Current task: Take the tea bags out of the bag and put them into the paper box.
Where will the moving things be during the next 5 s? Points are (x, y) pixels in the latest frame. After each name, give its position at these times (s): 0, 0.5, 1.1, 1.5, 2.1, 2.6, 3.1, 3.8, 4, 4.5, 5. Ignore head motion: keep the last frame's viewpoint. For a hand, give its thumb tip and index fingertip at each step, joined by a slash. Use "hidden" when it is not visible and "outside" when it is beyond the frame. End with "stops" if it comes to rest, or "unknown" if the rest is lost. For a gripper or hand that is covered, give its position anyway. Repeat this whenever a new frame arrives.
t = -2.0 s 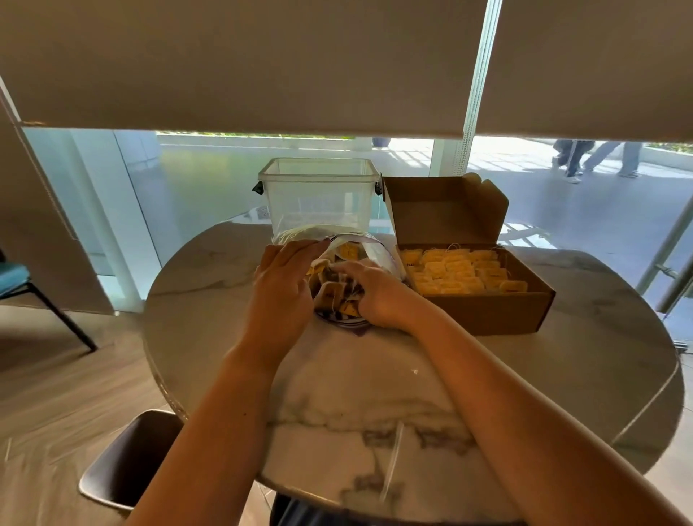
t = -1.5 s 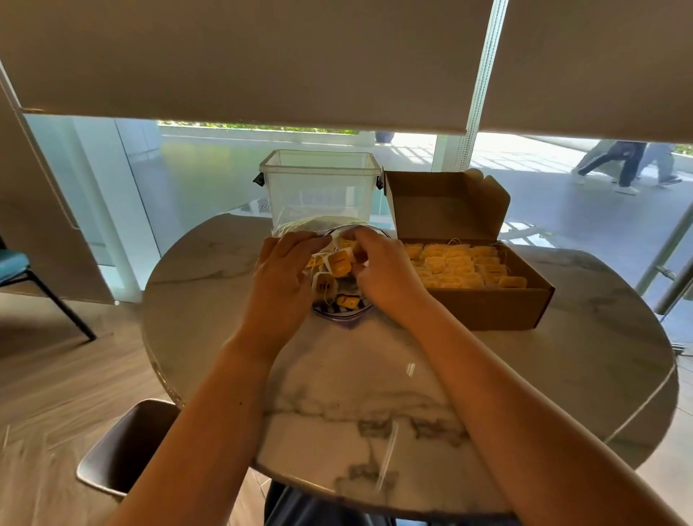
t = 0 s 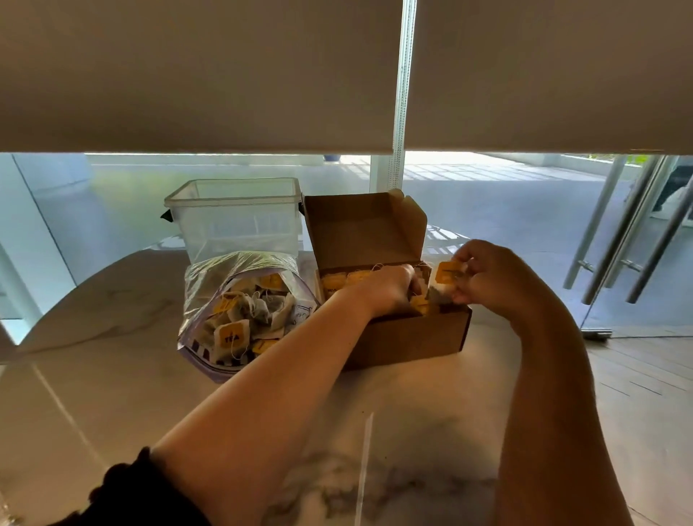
clear plastic zip bag: (245, 310) (245, 310) (245, 310) (245, 310) (245, 310) (245, 310) (245, 310) (245, 310) (245, 310) (245, 310) (232, 317)
tea bag with yellow tag: (445, 280) (429, 300) (426, 293) hidden hidden hidden hidden hidden hidden hidden hidden
tea bag with yellow tag: (231, 339) (231, 339) (231, 339) (231, 339) (251, 348) (455, 260) (435, 300) (425, 309) stops
left hand: (426, 307)/(423, 290) (411, 300)/(412, 300) (424, 308)/(415, 273) (299, 244)/(314, 220) (302, 257)/(313, 243) (430, 302)/(432, 290) (422, 300)/(428, 293) (374, 260)/(389, 245) (345, 256)/(356, 245) (220, 282)/(243, 289) (198, 279)/(236, 263)
right hand: (449, 285)/(447, 263) (432, 291)/(428, 288) (422, 271)/(424, 264) (290, 304)/(285, 298) (254, 337)/(261, 327) (458, 243)/(461, 241) (435, 296)/(425, 295) (432, 287)/(425, 264) (435, 297)/(426, 278) (420, 266)/(419, 254) (255, 317)/(250, 293)

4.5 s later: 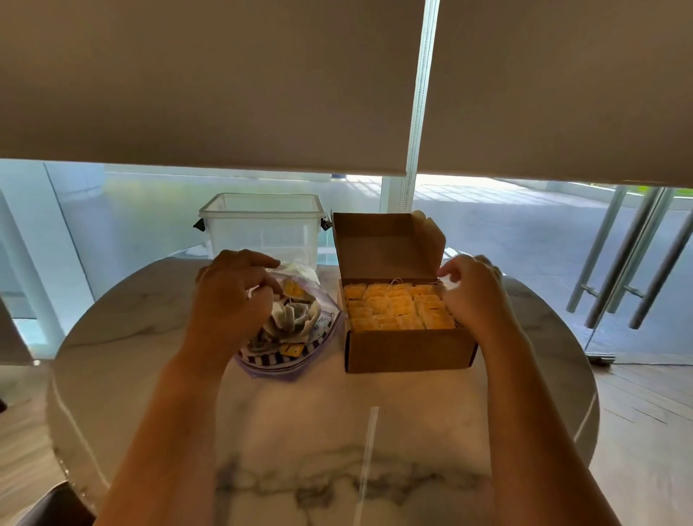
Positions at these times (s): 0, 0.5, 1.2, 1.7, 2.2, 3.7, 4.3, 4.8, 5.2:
clear plastic zip bag: (288, 319) (278, 315) (267, 321) (279, 323) (279, 323) (279, 323) (278, 306) (265, 330) (287, 319)
tea bag with yellow tag: hidden hidden (284, 303) (281, 292) (295, 286) (351, 289) stops
tea bag with yellow tag: hidden hidden hidden hidden hidden hidden hidden (287, 299) (313, 275)
left hand: (262, 286)/(281, 293) (239, 283)/(274, 270) (252, 283)/(279, 271) (283, 275)/(284, 280) (294, 274)/(289, 280) (260, 285)/(280, 285) (242, 283)/(272, 267) (257, 279)/(282, 269) (298, 275)/(299, 276)
right hand: (437, 280)/(436, 270) (286, 320)/(280, 298) (291, 302)/(290, 296) (298, 286)/(293, 293) (306, 285)/(302, 281) (325, 259)/(333, 250) (298, 335)/(296, 318) (290, 278)/(285, 268) (322, 259)/(317, 245)

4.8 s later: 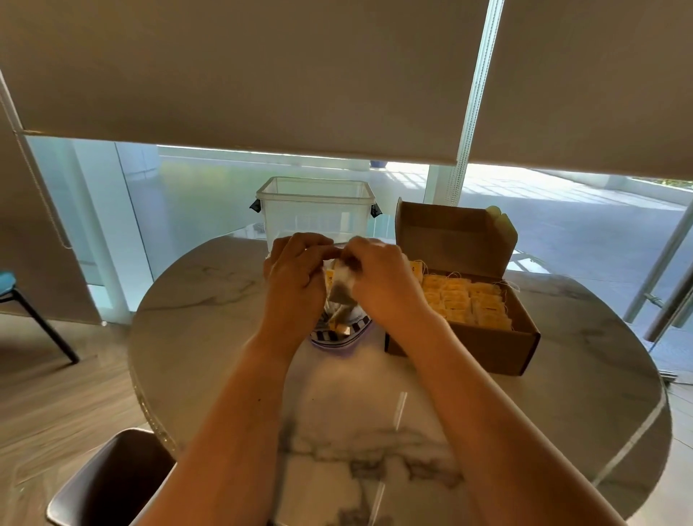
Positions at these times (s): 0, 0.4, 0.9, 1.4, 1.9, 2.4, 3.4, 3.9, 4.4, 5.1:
clear plastic zip bag: (339, 306) (368, 296) (368, 296) (368, 296) (368, 296) (368, 296) (368, 296) (341, 295) (345, 303) (344, 304)
tea bag with yellow tag: (342, 282) (370, 260) (413, 243) (413, 252) (380, 259) (435, 252) (408, 282) (408, 282) (408, 282) hidden
tea bag with yellow tag: hidden hidden hidden hidden hidden hidden hidden hidden (421, 249) (408, 283)
left hand: (317, 260)/(338, 252) (355, 259)/(356, 260) (388, 278)/(382, 283) (381, 260)/(386, 251) (369, 248)/(359, 238) (419, 310)/(418, 312) (334, 266)/(337, 254) (308, 271)/(332, 260) stops
right hand: (348, 261)/(342, 252) (380, 244)/(376, 230) (423, 236)/(413, 213) (420, 236)/(418, 220) (387, 254)/(388, 243) (442, 246)/(444, 235) (370, 238)/(376, 234) (341, 328)/(335, 299) (427, 246)/(427, 243) (407, 283)/(415, 271)

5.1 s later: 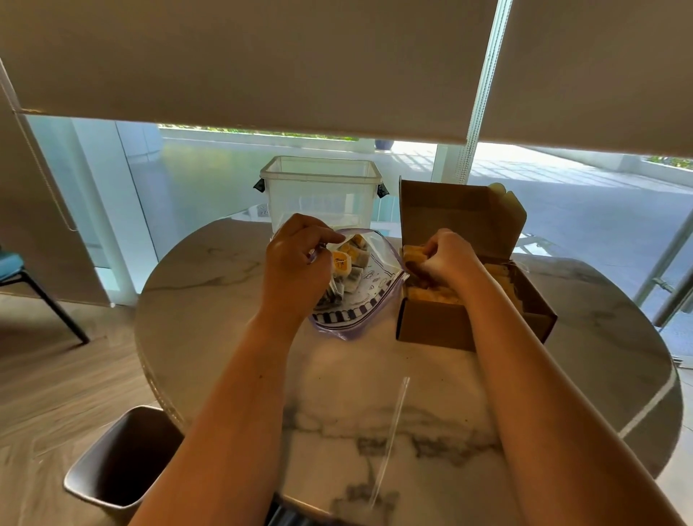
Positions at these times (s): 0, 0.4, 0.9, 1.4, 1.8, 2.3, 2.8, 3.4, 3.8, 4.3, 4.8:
tea bag with yellow tag: (340, 265) (340, 265) (341, 266) (352, 259) (378, 253) (446, 247) (420, 264) (421, 259) (421, 259) hidden hidden
tea bag with yellow tag: hidden hidden hidden hidden hidden hidden hidden hidden hidden (405, 233) (418, 264)
left hand: (315, 249)/(339, 237) (322, 232)/(334, 222) (315, 229)/(332, 218) (336, 234)/(347, 221) (369, 244)/(364, 248) (370, 249)/(370, 231) (362, 245)/(368, 227) (321, 240)/(348, 226) (319, 238)/(345, 224) (327, 239)/(349, 227) (326, 239)/(350, 228)
right hand: (415, 264)/(423, 252) (398, 214)/(401, 208) (336, 270)/(340, 275) (371, 263)/(357, 252) (391, 250)/(385, 241) (449, 247)/(448, 244) (426, 268)/(426, 269) (344, 264)/(344, 263) (348, 287)/(333, 270) (403, 232)/(415, 205) (428, 267)/(426, 245)

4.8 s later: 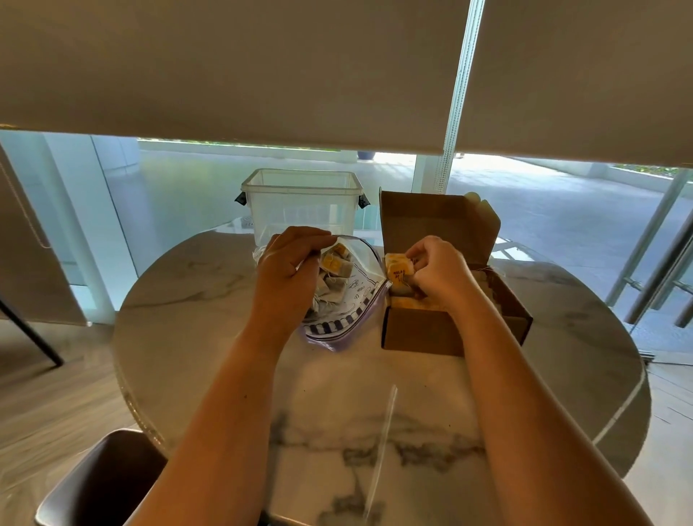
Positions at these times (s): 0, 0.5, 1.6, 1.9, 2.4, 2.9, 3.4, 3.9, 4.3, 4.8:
tea bag with yellow tag: hidden hidden hidden (333, 269) (358, 256) (419, 264) (403, 275) (401, 280) stops
tea bag with yellow tag: hidden hidden hidden hidden hidden hidden hidden hidden (324, 289) (344, 255)
left hand: (308, 252)/(331, 239) (308, 253)/(332, 239) (304, 251)/(326, 237) (310, 252)/(333, 238) (344, 253)/(344, 257) (339, 256)/(345, 239) (303, 265)/(334, 240) (304, 260)/(331, 237) (308, 258)/(334, 238) (332, 247)/(333, 243)
right hand: (409, 275)/(406, 254) (395, 282)/(393, 273) (325, 298)/(308, 290) (344, 265)/(328, 265) (362, 254)/(366, 233) (426, 263)/(422, 261) (413, 266)/(415, 249) (331, 316)/(314, 298) (337, 290)/(329, 281) (361, 255)/(349, 249)

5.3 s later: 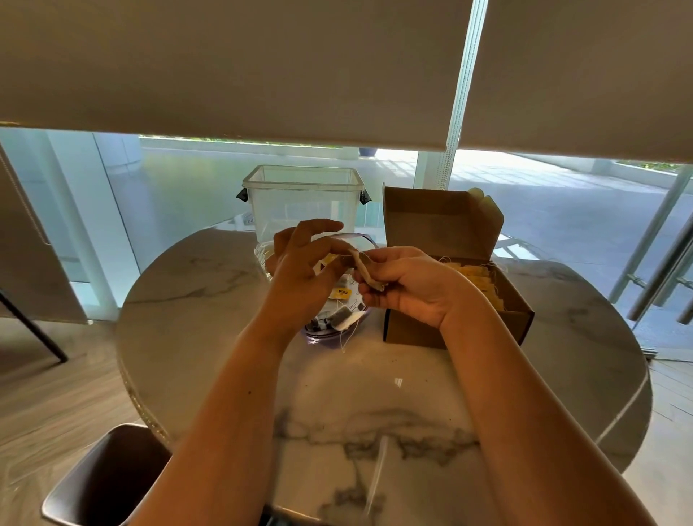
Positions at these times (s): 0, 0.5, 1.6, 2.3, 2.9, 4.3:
tea bag with yellow tag: (366, 270) (433, 238) hidden hidden hidden hidden
tea bag with yellow tag: (344, 317) (344, 317) (344, 317) (364, 270) (406, 234) (405, 288)
left hand: (346, 254)/(355, 248) (336, 258)/(354, 249) (308, 257)/(339, 237) (348, 251)/(351, 252) (350, 257)/(355, 246) (312, 252)/(338, 235)
right hand: (359, 269)/(346, 264) (433, 223)/(432, 216) (350, 313)/(337, 293) (357, 259)/(351, 246) (408, 236)/(406, 231) (320, 288)/(315, 286)

